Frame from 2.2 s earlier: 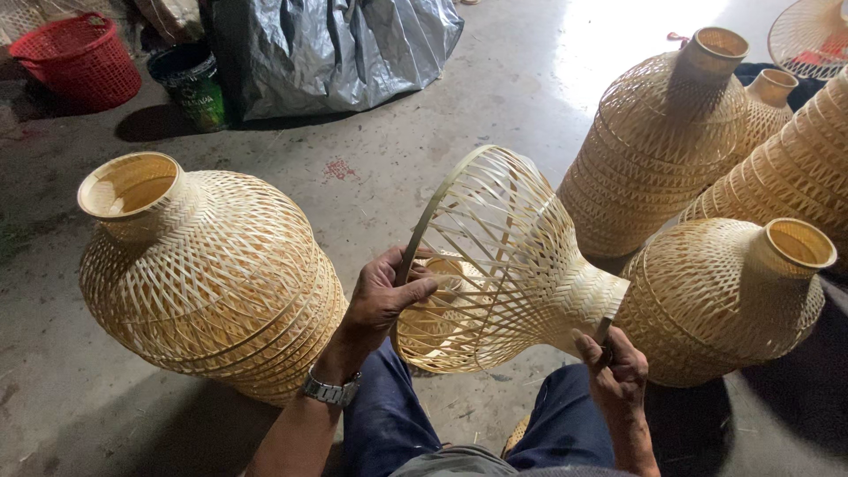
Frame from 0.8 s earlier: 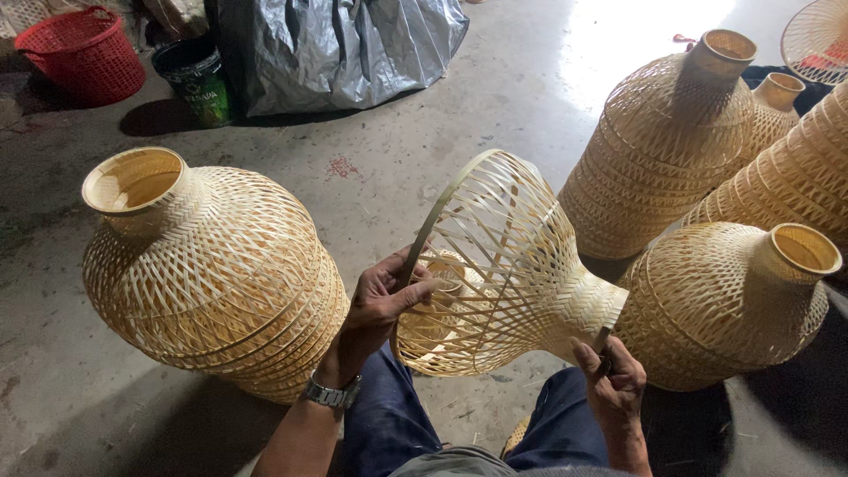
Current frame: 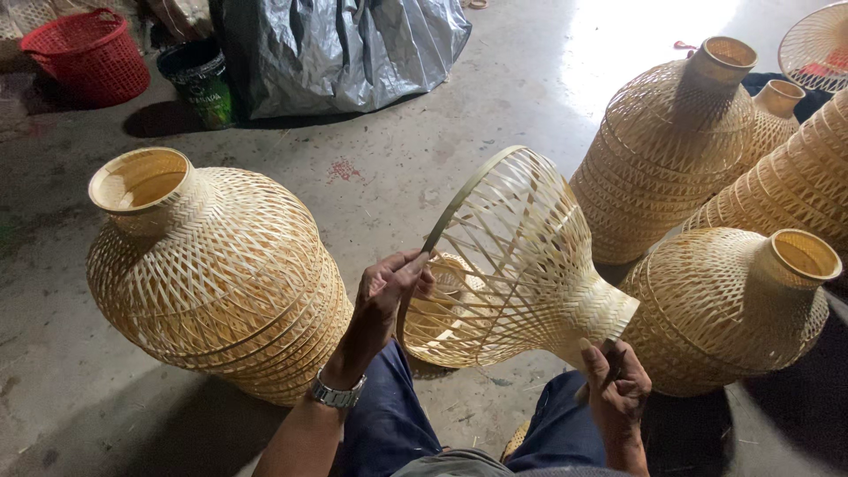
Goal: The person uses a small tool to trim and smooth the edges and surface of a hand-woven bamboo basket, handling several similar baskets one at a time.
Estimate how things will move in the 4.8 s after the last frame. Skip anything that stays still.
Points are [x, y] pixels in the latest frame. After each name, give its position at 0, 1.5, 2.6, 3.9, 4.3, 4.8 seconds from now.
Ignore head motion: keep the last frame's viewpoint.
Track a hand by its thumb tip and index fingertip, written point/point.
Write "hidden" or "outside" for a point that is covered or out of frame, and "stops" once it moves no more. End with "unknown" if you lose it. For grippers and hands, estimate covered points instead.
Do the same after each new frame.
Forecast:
woven bamboo basket: [510, 265] [510, 270] [561, 273] [544, 279] [542, 280] [538, 269]
small knife with wooden handle: [603, 360] [597, 365] [641, 378] [617, 390] [617, 393] [618, 384]
left hand: [418, 261]/[434, 255] [420, 268]/[422, 246] [406, 272]/[409, 285] [458, 279]/[459, 258] [449, 258]/[460, 248] [454, 256]/[459, 245]
right hand: [588, 347]/[589, 345] [581, 358]/[583, 352] [623, 364]/[623, 367] [611, 370]/[608, 370] [610, 376]/[610, 375] [602, 374]/[603, 371]

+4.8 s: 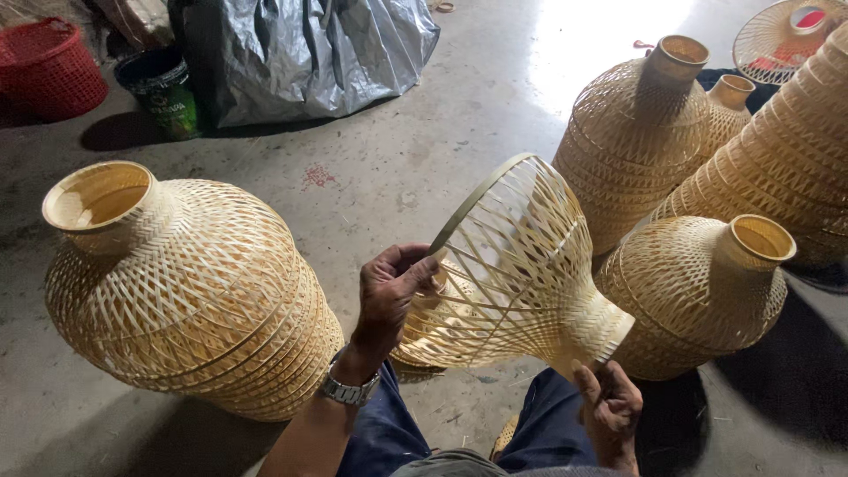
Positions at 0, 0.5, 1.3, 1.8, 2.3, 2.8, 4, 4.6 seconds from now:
woven bamboo basket: [514, 269] [499, 275] [494, 278] [489, 277] [484, 278] [470, 297] [497, 279] [514, 268]
small knife with wooden handle: [596, 376] [545, 340] [508, 314] [511, 314] [509, 316] [574, 338] [586, 380] [603, 381]
left hand: [432, 261]/[435, 250] [449, 266]/[460, 258] [449, 277]/[462, 269] [444, 280]/[456, 266] [443, 280]/[451, 268] [412, 276]/[419, 263] [400, 273]/[403, 263] [427, 293]/[406, 256]
right hand: [581, 368]/[582, 364] [490, 330]/[493, 299] [469, 299]/[477, 286] [464, 297]/[475, 287] [461, 293]/[475, 295] [568, 332]/[586, 329] [581, 349]/[579, 338] [602, 348]/[602, 339]

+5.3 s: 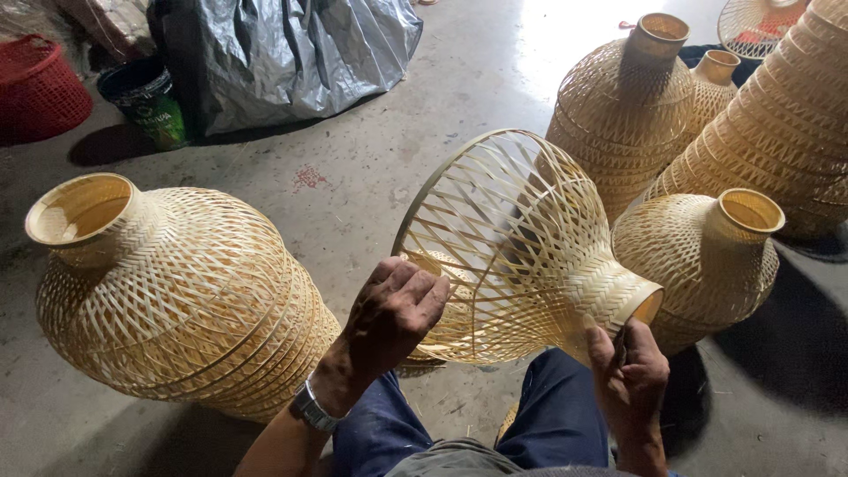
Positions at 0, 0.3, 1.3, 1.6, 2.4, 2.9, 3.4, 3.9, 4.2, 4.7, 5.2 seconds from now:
woven bamboo basket: [519, 252] [509, 251] [484, 280] [480, 285] [477, 265] [480, 238] [473, 252] [470, 261] stops
small knife with wooden handle: [620, 347] [610, 336] [565, 284] [560, 281] [574, 281] [561, 275] [571, 293] [573, 292] [572, 292] [566, 293] [555, 265]
left hand: [437, 301]/[444, 279] [455, 301]/[459, 283] [459, 311]/[469, 296] [458, 309]/[464, 299] [408, 301]/[383, 272] [460, 305]/[462, 288] [447, 296]/[456, 281] [450, 301]/[458, 285] [449, 302]/[455, 287] [444, 301]/[454, 286] [357, 280]/[323, 255]
right hand: [594, 327]/[602, 323] [585, 316]/[592, 315] [542, 281]/[561, 288] [537, 278]/[546, 276] [545, 275]/[568, 284] [533, 269]/[558, 272] [513, 260]/[537, 255] [513, 256]/[540, 260] [510, 259]/[535, 262] [508, 259]/[532, 261] [528, 262]/[549, 269]

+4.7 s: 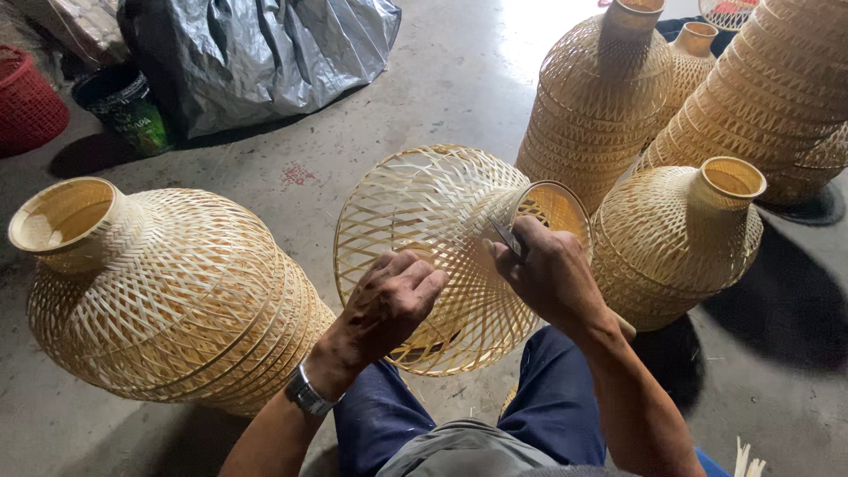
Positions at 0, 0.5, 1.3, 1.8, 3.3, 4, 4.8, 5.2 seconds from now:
woven bamboo basket: [453, 252] [459, 248] [462, 238] [459, 239] [467, 258] [487, 237] [458, 245] [447, 233]
small knife with wooden handle: [554, 276] [542, 248] [574, 281] [574, 289] [585, 307] [596, 319] [532, 312] [488, 325]
left hand: [434, 290]/[442, 275] [346, 274]/[311, 252] [363, 267]/[355, 254] [370, 268]/[355, 261] [362, 257]/[384, 241] [397, 267]/[398, 238] [405, 273]/[404, 248] [409, 288]/[409, 271]
right hand: [495, 245]/[519, 246] [515, 247]/[537, 253] [542, 269]/[551, 260] [541, 276]/[555, 276] [557, 298]/[560, 286] [583, 291]/[582, 283] [520, 298]/[524, 258] [454, 310]/[472, 253]

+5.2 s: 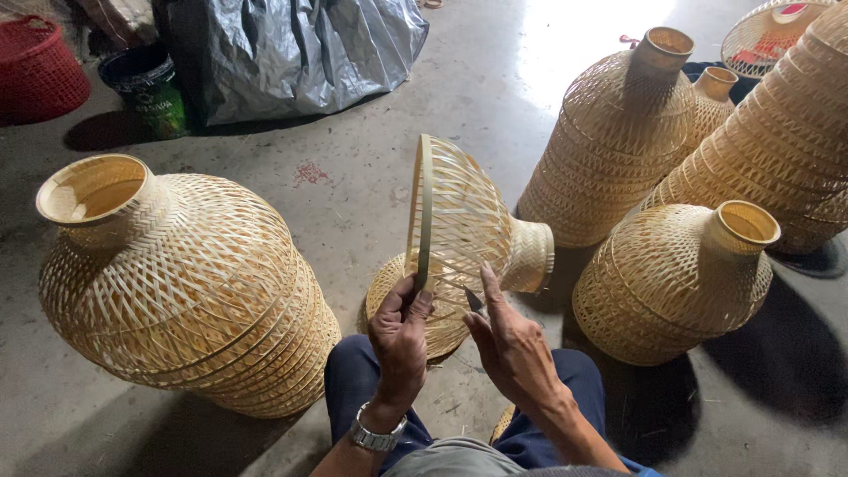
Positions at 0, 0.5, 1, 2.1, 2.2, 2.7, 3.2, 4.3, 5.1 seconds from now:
woven bamboo basket: [470, 242] [470, 249] [471, 244] [470, 227] [469, 230] [472, 234] [476, 236] [460, 176] [448, 166]
small knife with wooden handle: [504, 338] [530, 367] [526, 345] [588, 323] [593, 323] [531, 321] hidden [490, 351] [485, 338]
left hand: [427, 294]/[428, 276] [423, 295]/[424, 279] [407, 286]/[409, 269] [388, 235]/[391, 213] [390, 234]/[393, 214] [392, 232]/[396, 212] [400, 230]/[403, 210] [374, 235]/[375, 218] [381, 252]/[374, 230]
right hand: [470, 320]/[493, 265] [463, 319]/[468, 274] [491, 312]/[494, 277] [486, 299]/[490, 239] [483, 297]/[479, 241] [472, 294]/[463, 257] [489, 287]/[488, 257] [452, 280]/[486, 223] [446, 263]/[470, 215]

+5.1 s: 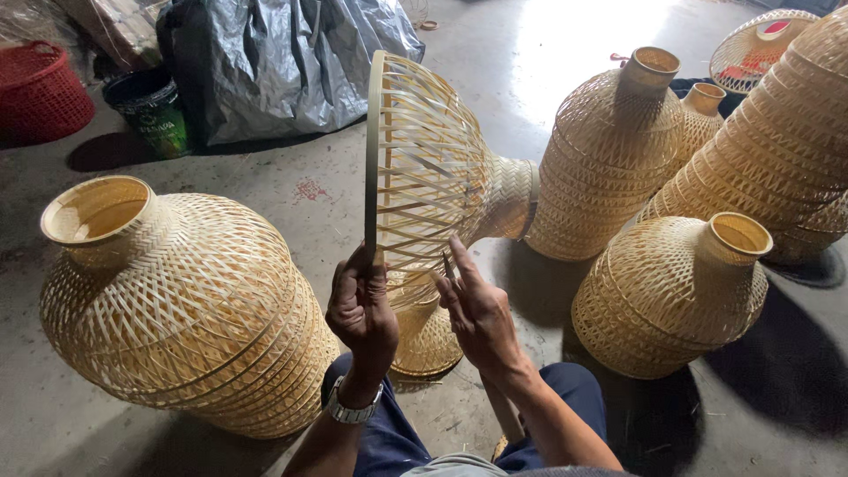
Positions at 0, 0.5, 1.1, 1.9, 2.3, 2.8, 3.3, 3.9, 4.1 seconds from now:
woven bamboo basket: [440, 183] [415, 187] [451, 207] [447, 210] [441, 226] [433, 243] [424, 257] [427, 260] [440, 255]
small knife with wooden handle: [480, 351] [517, 318] [517, 336] [550, 337] [538, 326] [555, 321] [572, 312] [504, 319] hidden
left hand: [376, 267]/[369, 246] [337, 257]/[337, 240] [334, 257]/[335, 238] [350, 260]/[350, 239] [355, 257]/[357, 236] [365, 261]/[366, 245] [374, 258]/[378, 239] [364, 251]/[367, 234] [363, 249]/[366, 233]
right hand: [440, 277]/[462, 230] [502, 282]/[511, 249] [447, 310]/[470, 251] [449, 302]/[454, 244] [451, 303]/[431, 268] [465, 302]/[461, 252] [470, 307]/[444, 257] [455, 308]/[442, 275] [453, 306]/[445, 271]

